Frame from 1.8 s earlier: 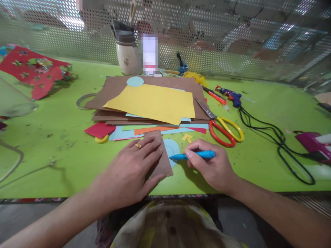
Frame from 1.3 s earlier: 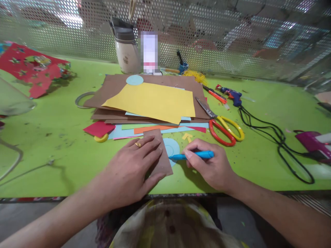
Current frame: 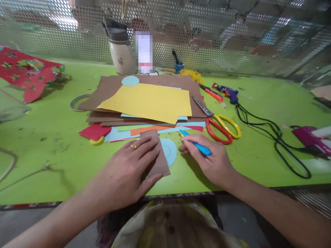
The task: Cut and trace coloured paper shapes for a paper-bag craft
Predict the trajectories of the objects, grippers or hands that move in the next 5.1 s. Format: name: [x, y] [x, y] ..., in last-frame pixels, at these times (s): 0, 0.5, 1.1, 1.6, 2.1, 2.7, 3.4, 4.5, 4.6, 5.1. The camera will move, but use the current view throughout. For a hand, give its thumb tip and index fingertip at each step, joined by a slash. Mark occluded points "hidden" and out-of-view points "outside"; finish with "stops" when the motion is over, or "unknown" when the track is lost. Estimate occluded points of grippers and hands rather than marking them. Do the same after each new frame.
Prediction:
blue marker pen: [196, 143] [187, 158] [188, 160] [188, 156] stops
small brown paper rectangle: [156, 154] [155, 154] [153, 161] [152, 160] [152, 159] [153, 159] [154, 158] stops
left hand: [158, 175]/[162, 150] [158, 174]/[162, 147] [149, 172]/[164, 141] [149, 172]/[165, 145] [147, 172]/[162, 139] [149, 172]/[163, 141] [152, 174]/[162, 143] [153, 175]/[162, 145] [153, 174]/[161, 146] [152, 175]/[160, 148]
right hand: [187, 146]/[182, 141] [183, 165]/[173, 161] [189, 167]/[178, 167] [187, 165]/[177, 165] [185, 166]/[178, 166] [185, 166]/[178, 165] [185, 166]/[177, 163] [187, 164]/[177, 161] stops

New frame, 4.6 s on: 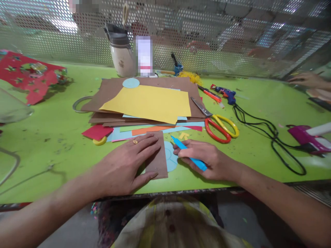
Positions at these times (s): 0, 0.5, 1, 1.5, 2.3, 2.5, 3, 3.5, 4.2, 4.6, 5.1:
blue marker pen: [188, 153] [188, 153] [188, 153] [188, 154] [185, 153] [188, 151] [189, 147] [184, 145] [190, 144] [187, 146] [185, 144]
small brown paper rectangle: [157, 156] [156, 156] [155, 156] [156, 156] [146, 150] [145, 150] [147, 150] [144, 149] [141, 152] [143, 158] [142, 162]
left hand: [154, 172]/[162, 145] [153, 173]/[161, 147] [153, 173]/[162, 148] [154, 173]/[162, 148] [149, 171]/[155, 143] [147, 170]/[152, 142] [148, 169]/[155, 145] [145, 168]/[151, 144] [141, 173]/[148, 146] [139, 175]/[146, 150] [140, 176]/[143, 154]
right hand: [187, 162]/[177, 159] [188, 162]/[177, 160] [187, 162]/[177, 160] [187, 163]/[177, 161] [183, 167]/[175, 156] [185, 163]/[177, 155] [182, 168]/[178, 150] [177, 169]/[174, 149] [181, 164]/[178, 144] [182, 165]/[175, 148] [178, 164]/[173, 148]

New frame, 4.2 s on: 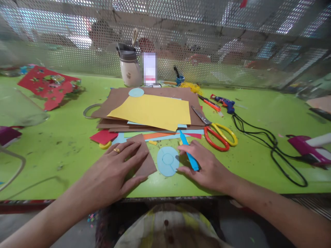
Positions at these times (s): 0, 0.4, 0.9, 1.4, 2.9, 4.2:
blue marker pen: [189, 151] [186, 153] [184, 151] [181, 147] [200, 141] [182, 138]
small brown paper rectangle: [143, 156] [145, 162] [144, 167] [145, 163] [178, 170] [172, 168]
left hand: [143, 177]/[150, 151] [140, 179]/[148, 155] [141, 180]/[145, 159] [144, 171]/[143, 159] [161, 188]/[173, 177] [160, 193]/[167, 181]
right hand: [181, 169]/[178, 150] [182, 170]/[176, 154] [178, 170]/[173, 154] [174, 160]/[170, 150] [189, 149]/[187, 143] [178, 147]/[172, 143]

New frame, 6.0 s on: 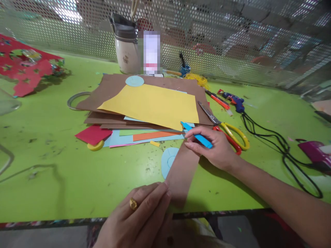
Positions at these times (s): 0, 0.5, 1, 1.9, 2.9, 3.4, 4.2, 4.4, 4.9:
blue marker pen: [197, 135] [197, 137] [199, 137] [195, 138] [191, 138] [199, 155] [185, 166] stops
small brown paper rectangle: [181, 176] [181, 175] [181, 175] [181, 176] [180, 177] [180, 180] stops
left hand: [161, 214]/[170, 198] [162, 215]/[171, 201] [161, 219]/[170, 204] [159, 218]/[171, 204] [177, 220]/[177, 199] [175, 221]/[178, 199] stops
right hand: [188, 145]/[187, 139] [189, 147]/[187, 141] [190, 147]/[189, 141] [188, 147]/[184, 142] [187, 147]/[180, 143] [193, 158]/[184, 162] [176, 167]/[176, 172] stops

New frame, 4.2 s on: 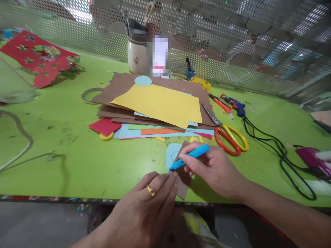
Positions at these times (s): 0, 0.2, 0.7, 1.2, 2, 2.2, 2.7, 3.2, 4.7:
blue marker pen: [189, 157] [189, 157] [189, 158] [191, 153] [196, 144] [197, 142] [198, 140] [200, 138] [198, 137]
left hand: [176, 209]/[180, 190] [177, 211]/[179, 189] [176, 210]/[179, 189] [177, 211]/[181, 189] [179, 208]/[180, 190] [178, 211]/[181, 191] [179, 211]/[179, 194] [179, 209]/[179, 194] [180, 208]/[179, 200]
right hand: [181, 157]/[180, 163] [181, 157]/[181, 163] [181, 156]/[181, 163] [185, 153]/[183, 159] [190, 143]/[190, 151] [190, 141]/[190, 148] [192, 137]/[192, 144] [194, 135]/[194, 140] [191, 135]/[192, 140]

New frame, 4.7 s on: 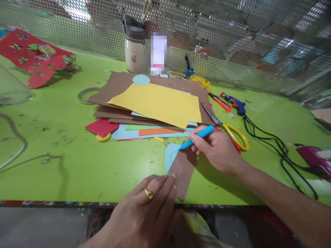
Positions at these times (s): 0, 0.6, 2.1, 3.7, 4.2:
blue marker pen: [197, 138] [198, 135] [207, 147] [196, 142] [218, 138]
small brown paper rectangle: [183, 172] [182, 171] [189, 183] [138, 158] [140, 166]
left hand: [179, 211]/[178, 202] [179, 211]/[177, 200] [172, 216]/[185, 213] [135, 133]/[135, 138] [135, 142]/[133, 146]
right hand: [190, 136]/[191, 140] [193, 132]/[193, 138] [204, 159]/[199, 161] [194, 155]/[184, 152] [206, 155]/[206, 138]

